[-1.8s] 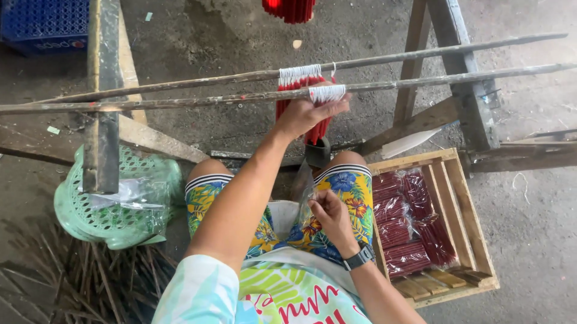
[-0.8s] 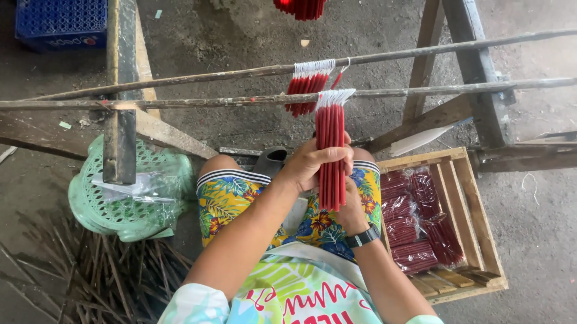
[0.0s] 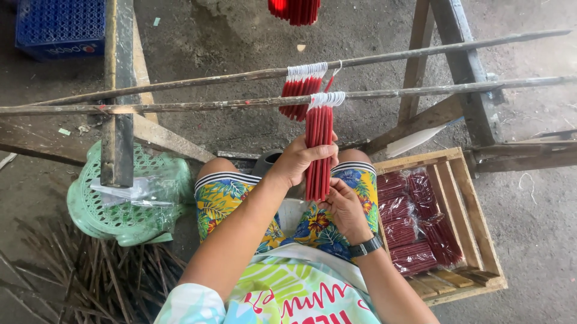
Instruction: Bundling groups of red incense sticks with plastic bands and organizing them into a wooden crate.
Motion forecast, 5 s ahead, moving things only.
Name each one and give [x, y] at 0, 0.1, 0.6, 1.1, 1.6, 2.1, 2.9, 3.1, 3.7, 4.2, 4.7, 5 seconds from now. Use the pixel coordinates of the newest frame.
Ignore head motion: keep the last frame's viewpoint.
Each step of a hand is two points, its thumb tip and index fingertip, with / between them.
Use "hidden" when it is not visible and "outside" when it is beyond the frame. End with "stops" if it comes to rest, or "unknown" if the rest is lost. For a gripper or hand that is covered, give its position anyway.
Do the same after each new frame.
red stick bundle with white loops: [319, 146] [319, 146] [318, 143] [319, 139] [320, 133] [315, 136] [300, 147] [301, 146] [303, 140] [305, 137] [314, 126] [317, 124]
clear plastic bag: [316, 205] [315, 205] [314, 204] [313, 199] [308, 198] [299, 199] [286, 210] [286, 210] [287, 207] [287, 200] [292, 178] [298, 173]
left hand: [335, 149]/[334, 137] [335, 149]/[334, 138] [336, 146]/[331, 136] [335, 141]/[329, 136] [334, 142]/[323, 128] [325, 143]/[321, 132] [278, 186]/[280, 188] [277, 188]/[279, 188] [273, 190]/[273, 190] [272, 184]/[273, 186] [287, 153]/[289, 154] [294, 149]/[292, 150]
right hand: [326, 186]/[323, 184] [326, 185]/[324, 183] [331, 184]/[329, 184] [329, 177]/[327, 175] [307, 176]/[309, 163] [299, 180]/[304, 175] [277, 181]/[286, 176] [278, 181]/[287, 176] [277, 179]/[285, 164] [292, 180]/[295, 157] [319, 153]/[321, 142] [325, 154]/[324, 132]

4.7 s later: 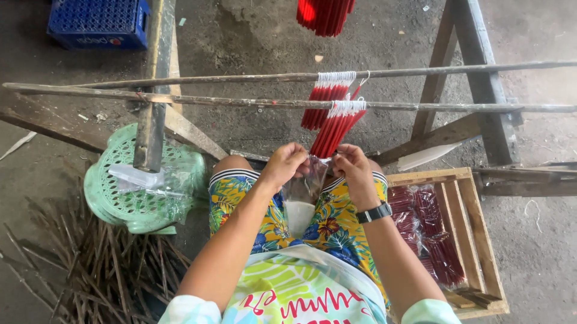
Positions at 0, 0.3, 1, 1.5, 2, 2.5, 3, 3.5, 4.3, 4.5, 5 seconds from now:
red stick bundle with white loops: [334, 131] [338, 130] [339, 128] [336, 127] [340, 127] [339, 126] [338, 131] [340, 132] [345, 121] stops
red stick bundle with white loops: [325, 95] [325, 95] [325, 95] [325, 95] [325, 95] [325, 95] [347, 85] [302, 136] [310, 119] [308, 122] [307, 126]
long wooden rod: [308, 77] [308, 77] [308, 77] [308, 77] [308, 77] [308, 77] [309, 77] [300, 94] [266, 78] [265, 83] [271, 90]
clear plastic bag: [308, 180] [315, 176] [325, 166] [322, 167] [328, 163] [327, 159] [331, 156] [332, 160] [327, 164] stops
left hand: [306, 155]/[308, 157] [313, 153]/[311, 153] [318, 151]/[320, 150] [325, 142]/[317, 120] [319, 145]/[322, 138] [313, 112]/[302, 97] [365, 97]/[362, 93] [318, 146]/[319, 138] [318, 103]/[305, 96] [316, 108]/[306, 105] [320, 112]/[315, 116]
right hand: [336, 158]/[339, 148] [342, 160]/[343, 138] [346, 156]/[344, 144] [322, 172]/[324, 165] [332, 162]/[330, 158] [329, 163]/[330, 161] [336, 170]/[333, 165] [339, 169]/[335, 166] [324, 175]/[322, 163] [328, 178]/[321, 165] [340, 176]/[333, 165]

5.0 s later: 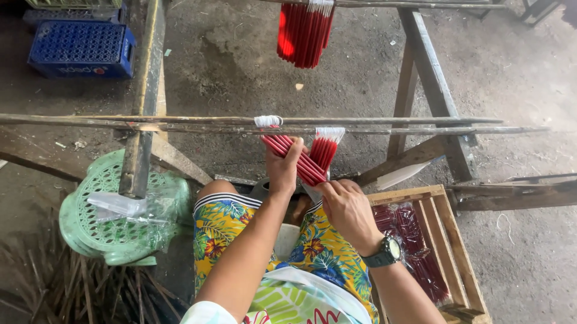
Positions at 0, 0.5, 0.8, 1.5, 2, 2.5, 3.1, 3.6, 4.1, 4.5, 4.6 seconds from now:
red stick bundle with white loops: [325, 148] [324, 150] [327, 151] [334, 150] [338, 147] [339, 148] [343, 165] [312, 243] [318, 312] hidden hidden
red stick bundle with white loops: [291, 153] [293, 154] [297, 152] [312, 148] [317, 149] [318, 149] [311, 170] [284, 250] [285, 310] [287, 323] hidden
long wooden rod: [288, 131] [288, 131] [288, 131] [288, 131] [288, 131] [304, 130] [292, 167] [270, 246] [275, 295] [272, 322] [271, 319]
long wooden rod: [257, 121] [255, 123] [265, 123] [278, 124] [285, 123] [290, 122] [281, 160] [264, 241] [269, 286] [272, 309] [271, 308]
clear plastic bag: [312, 189] [311, 189] [312, 192] [315, 189] [316, 187] [317, 186] [313, 204] [297, 271] outside outside hidden
left hand: [303, 140]/[298, 144] [301, 139]/[290, 142] [313, 147]/[301, 142] [315, 145]/[310, 138] [318, 159]/[306, 141] [291, 136]/[285, 121] [280, 182]/[267, 167] [247, 271]/[228, 254] [253, 318]/[235, 290] outside/[249, 299] outside/[251, 300]
right hand: [324, 199]/[317, 188] [323, 194]/[315, 187] [316, 188]/[313, 187] [318, 182]/[313, 181] [328, 175]/[323, 170] [327, 174]/[326, 169] [318, 192]/[314, 191] [318, 270]/[314, 267] outside outside/[288, 318] outside/[270, 307]

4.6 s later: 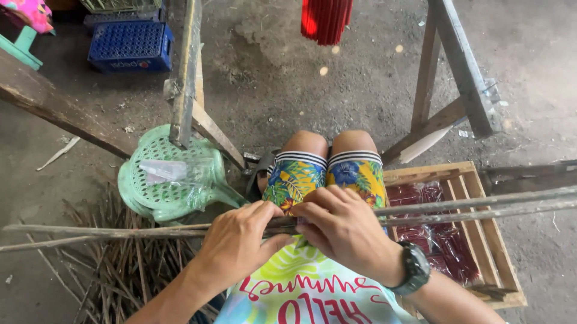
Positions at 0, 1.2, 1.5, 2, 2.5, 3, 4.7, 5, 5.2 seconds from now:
red stick bundle with white loops: hidden hidden hidden [315, 221] [315, 221] [321, 216] [331, 212] [329, 209] [336, 214]
red stick bundle with white loops: hidden hidden hidden [311, 220] [309, 219] [314, 211] [319, 204] [322, 203] [325, 204]
long wooden rod: [293, 229] [276, 246] [277, 245] [312, 238] [306, 240] [285, 236] [165, 244] [73, 225] [14, 213]
long wooden rod: [293, 221] [260, 241] [213, 248] [60, 278] hidden hidden hidden hidden hidden
clear plastic bag: hidden hidden hidden [310, 226] [306, 227] [320, 223] [324, 222] [324, 215] [329, 217]
left hand: [293, 241]/[276, 220] [253, 250]/[244, 249] [195, 257]/[190, 263] [36, 262]/[27, 294] outside [261, 251]/[257, 240] [17, 250]/[36, 255] unknown
right hand: [293, 226]/[292, 212] [304, 227]/[304, 217] [323, 224]/[323, 210] [317, 225]/[319, 216] [318, 219]/[320, 212] [326, 211]/[318, 199] [346, 222]/[345, 214] [350, 219]/[349, 208] [351, 200]/[344, 191]

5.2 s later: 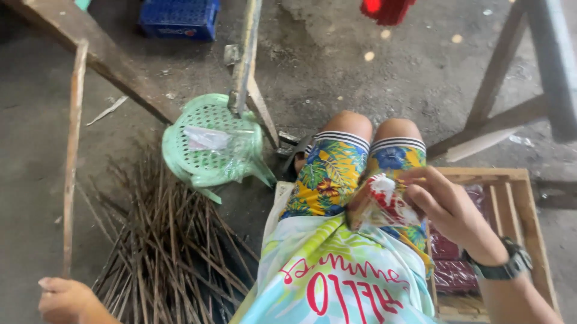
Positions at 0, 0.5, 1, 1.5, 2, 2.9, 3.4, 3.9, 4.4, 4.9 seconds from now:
red stick bundle with white loops: [388, 203] [395, 207] [414, 212] [434, 192] [385, 188] [362, 172] [389, 160] [532, 147] outside [515, 265]
red stick bundle with white loops: [377, 192] [381, 191] [404, 197] [431, 187] [379, 182] [357, 167] [387, 154] [537, 140] outside [521, 260]
clear plastic bag: [380, 205] [387, 204] [409, 206] [441, 190] [379, 185] [361, 164] [388, 155] [534, 141] outside [520, 265]
left hand: [10, 273]/[29, 282] [292, 200]/[291, 193] [381, 223]/[374, 223] [368, 204]/[366, 207] [343, 163]/[336, 171] [352, 161]/[347, 131] [361, 151]/[352, 120] [353, 120]/[349, 99] [323, 130]/[320, 124] [338, 132]/[333, 127]
right hand: [408, 191]/[400, 182] [394, 187]/[386, 189] [396, 203]/[389, 191] [441, 195]/[436, 190] [352, 219]/[344, 185] [342, 184]/[337, 177] [356, 179]/[353, 167] [468, 170]/[460, 155] outside [508, 277]/[505, 278]

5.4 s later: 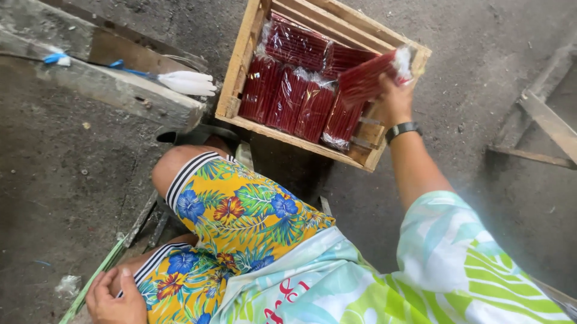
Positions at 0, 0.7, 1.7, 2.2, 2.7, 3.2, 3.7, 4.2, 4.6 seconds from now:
red stick bundle with white loops: [374, 76] [310, 75] [276, 95] [278, 105] [278, 105] hidden hidden hidden hidden
red stick bundle with white loops: [371, 72] [306, 71] [271, 91] [273, 107] [273, 107] hidden hidden hidden hidden
clear plastic bag: [374, 74] [309, 73] [275, 93] [276, 106] [276, 106] hidden hidden hidden hidden
red stick bundles with white loops: outside outside outside outside outside [86, 289] outside stops
left hand: [123, 270]/[115, 273] [126, 262]/[116, 263] [124, 267]/[119, 270] outside outside outside outside outside outside
right hand: [382, 76]/[384, 71] [312, 80]/[312, 77] [265, 91]/[269, 85] [296, 90]/[294, 98] [276, 138]/[278, 122] [229, 208]/[212, 200] [227, 313]/[210, 310] [225, 322]/[212, 316] outside

